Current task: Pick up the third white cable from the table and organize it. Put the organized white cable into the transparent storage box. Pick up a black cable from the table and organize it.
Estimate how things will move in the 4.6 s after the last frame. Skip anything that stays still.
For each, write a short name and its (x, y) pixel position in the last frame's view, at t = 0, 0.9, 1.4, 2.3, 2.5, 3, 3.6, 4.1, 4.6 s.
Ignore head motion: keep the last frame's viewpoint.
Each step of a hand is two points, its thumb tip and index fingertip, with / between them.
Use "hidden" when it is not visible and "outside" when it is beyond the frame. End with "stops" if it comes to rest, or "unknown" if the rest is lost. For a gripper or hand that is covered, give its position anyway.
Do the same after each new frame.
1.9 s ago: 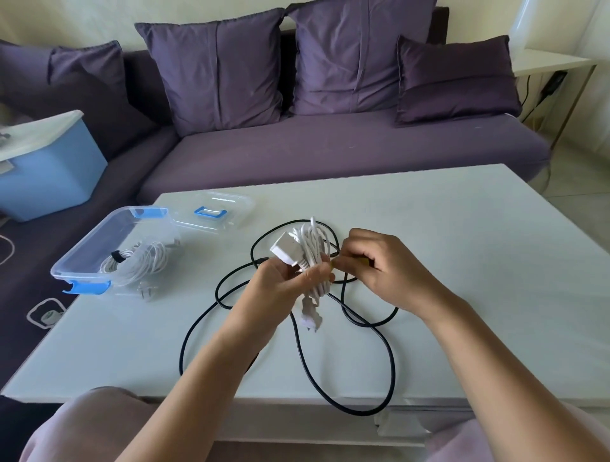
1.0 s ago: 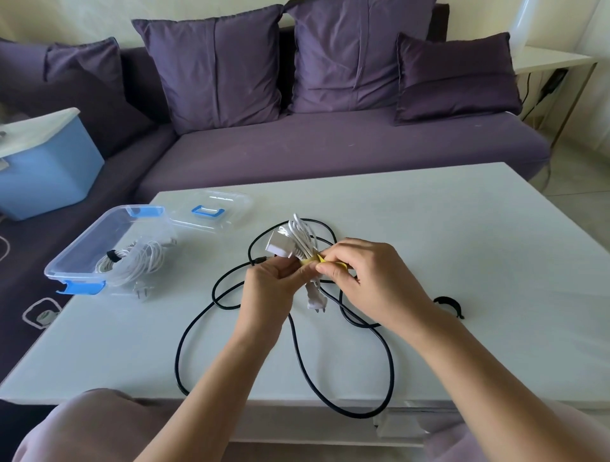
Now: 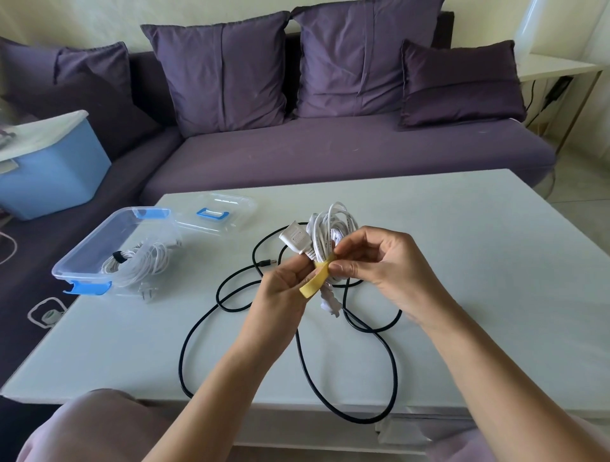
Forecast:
coiled white cable with yellow tie: (325, 244) (335, 248) (324, 252) (328, 274) (312, 288) (125, 225) (150, 255) (122, 252) (122, 252)
long black USB cable: (297, 333) (297, 333) (297, 333) (297, 333) (297, 333) (297, 333) (272, 296) (303, 306) (321, 273)
left hand: (329, 269)/(346, 250) (327, 285)/(352, 258) (322, 266)/(319, 263) (328, 285)/(312, 276) (296, 280)/(286, 290) (115, 223)/(115, 230) (141, 235)/(130, 237) (332, 271)/(340, 281) (330, 257)/(337, 261)
right hand: (329, 272)/(337, 255) (320, 271)/(333, 260) (331, 281)/(339, 270) (339, 267)/(332, 257) (311, 282)/(311, 267) (319, 309)/(321, 286) (339, 284)/(337, 274) (377, 278)/(384, 286) (346, 262)/(364, 268)

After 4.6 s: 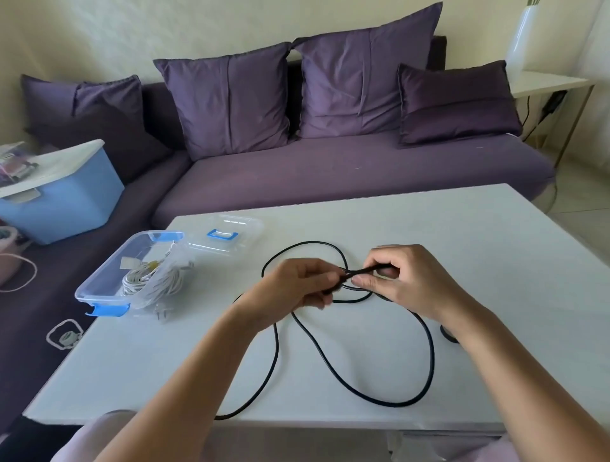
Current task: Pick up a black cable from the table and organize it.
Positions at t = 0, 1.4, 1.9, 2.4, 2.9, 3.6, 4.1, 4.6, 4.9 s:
long black USB cable: (329, 295) (278, 302) (326, 218) (317, 261) (249, 279) (297, 241) (268, 252) (276, 248) (216, 236)
left hand: (336, 277)/(343, 280) (220, 197)/(213, 203) (129, 228)/(113, 228) (203, 181)/(201, 193) (266, 229)/(245, 250) (205, 228)/(197, 218) (160, 226)/(179, 222) (243, 276)/(250, 290) (269, 279)/(264, 313)
right hand: (351, 281)/(369, 287) (370, 265)/(372, 274) (519, 134)/(497, 120) (426, 174)/(437, 159) (330, 152)/(331, 179) (328, 231)/(320, 234) (253, 297)/(261, 303) (268, 297)/(278, 306) (316, 216)/(313, 213)

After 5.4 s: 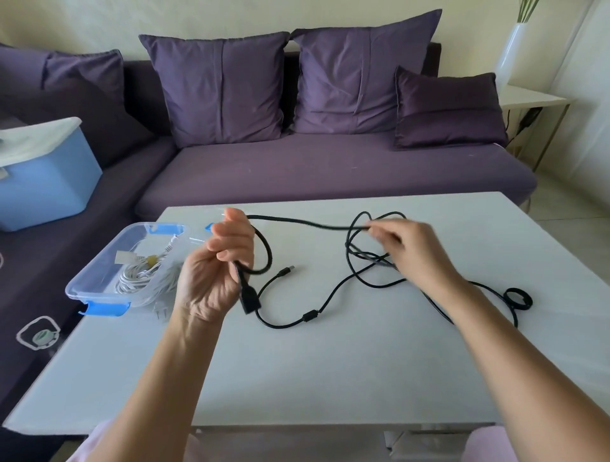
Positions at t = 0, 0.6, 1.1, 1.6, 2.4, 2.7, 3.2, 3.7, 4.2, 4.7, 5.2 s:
long black USB cable: (348, 255) (340, 286) (331, 269) (313, 230) (301, 291) (305, 278) (282, 232) (288, 282) (309, 293) (321, 264) (326, 254)
right hand: (373, 228)/(366, 225) (285, 329)/(284, 328) (382, 232)/(361, 230) (386, 241)/(376, 245) (325, 282)/(296, 282) (343, 241)/(349, 220) (377, 242)/(368, 241) (369, 276)/(341, 293) (371, 260)/(345, 274) (397, 220)/(393, 225) (399, 214)/(387, 205)

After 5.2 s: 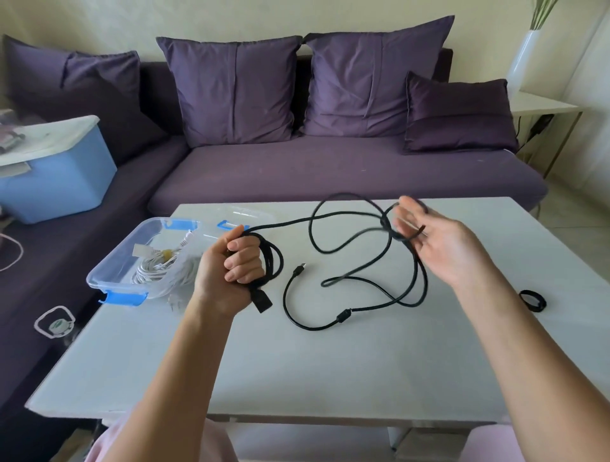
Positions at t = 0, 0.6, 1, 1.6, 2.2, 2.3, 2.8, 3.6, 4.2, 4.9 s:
long black USB cable: (338, 251) (320, 289) (312, 303) (313, 270) (302, 248) (303, 253) (307, 266) (293, 297) (330, 231) (327, 284)
left hand: (257, 236)/(257, 251) (247, 226)/(243, 231) (289, 266)/(295, 281) (303, 279)/(271, 294) (253, 230)/(251, 249) (262, 232)/(259, 256) (265, 234)/(265, 256) (276, 237)/(264, 259) (232, 234)/(222, 252) (277, 236)/(282, 264)
right hand: (410, 215)/(399, 205) (336, 294)/(329, 302) (335, 311)/(330, 313) (376, 247)/(366, 247) (428, 242)/(427, 229) (422, 245)/(425, 224) (338, 255)/(337, 256) (307, 291)/(301, 288) (462, 195)/(449, 216) (336, 267)/(333, 286)

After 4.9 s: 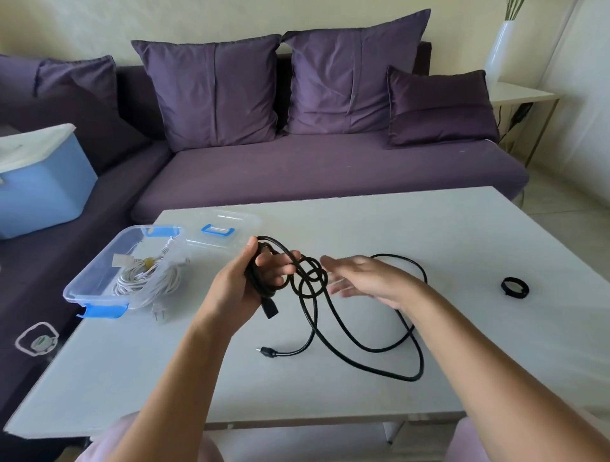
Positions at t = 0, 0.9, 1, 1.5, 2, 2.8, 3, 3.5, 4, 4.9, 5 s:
long black USB cable: (310, 284) (318, 286) (320, 287) (322, 313) (320, 297) (324, 304) (329, 304) (317, 293) (289, 271) (298, 279) (296, 282)
left hand: (256, 238)/(261, 267) (311, 281)/(311, 275) (313, 288)/(309, 279) (313, 305)/(308, 300) (308, 300)/(291, 308) (311, 309)/(300, 319) (316, 308)/(310, 318) (301, 285)/(300, 293) (264, 269)/(264, 274) (286, 272)/(291, 280) (284, 278)/(292, 283)
right hand: (318, 267)/(317, 286) (312, 276)/(312, 261) (315, 265)/(314, 237) (330, 294)/(315, 296) (361, 216)/(359, 220) (405, 194)/(395, 178) (392, 209)/(380, 193) (325, 283)/(325, 297) (339, 233)/(333, 254) (310, 279)/(315, 293) (310, 277)/(323, 291)

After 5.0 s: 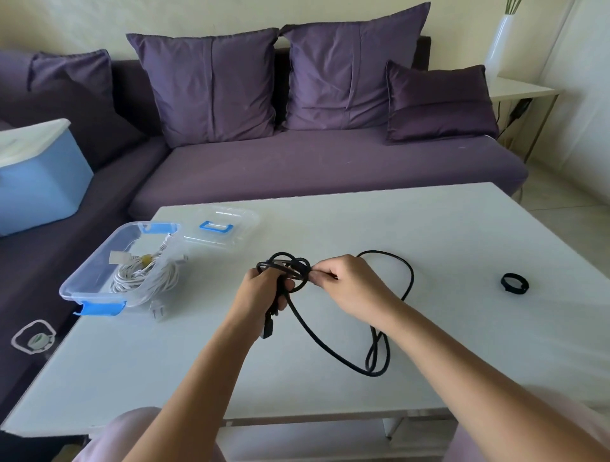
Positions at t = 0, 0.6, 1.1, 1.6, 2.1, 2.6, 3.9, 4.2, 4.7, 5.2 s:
long black USB cable: (295, 279) (298, 286) (283, 281) (287, 281) (283, 277) (269, 282) (293, 289) (296, 297) (284, 275) (275, 315)
left hand: (284, 275)/(292, 280) (294, 283)/(294, 288) (265, 274)/(277, 269) (264, 269)/(268, 264) (277, 257)/(291, 249) (254, 257)/(261, 244) (285, 260)/(276, 282) (290, 261)/(273, 294) (240, 240)/(231, 235) (261, 255)/(261, 277)
right hand: (310, 273)/(323, 288) (304, 278)/(308, 277) (333, 269)/(308, 264) (378, 270)/(360, 253) (300, 262)/(283, 261) (355, 254)/(350, 255) (325, 283)/(302, 239) (301, 267)/(302, 274) (299, 287)/(306, 295) (286, 313)/(286, 319)

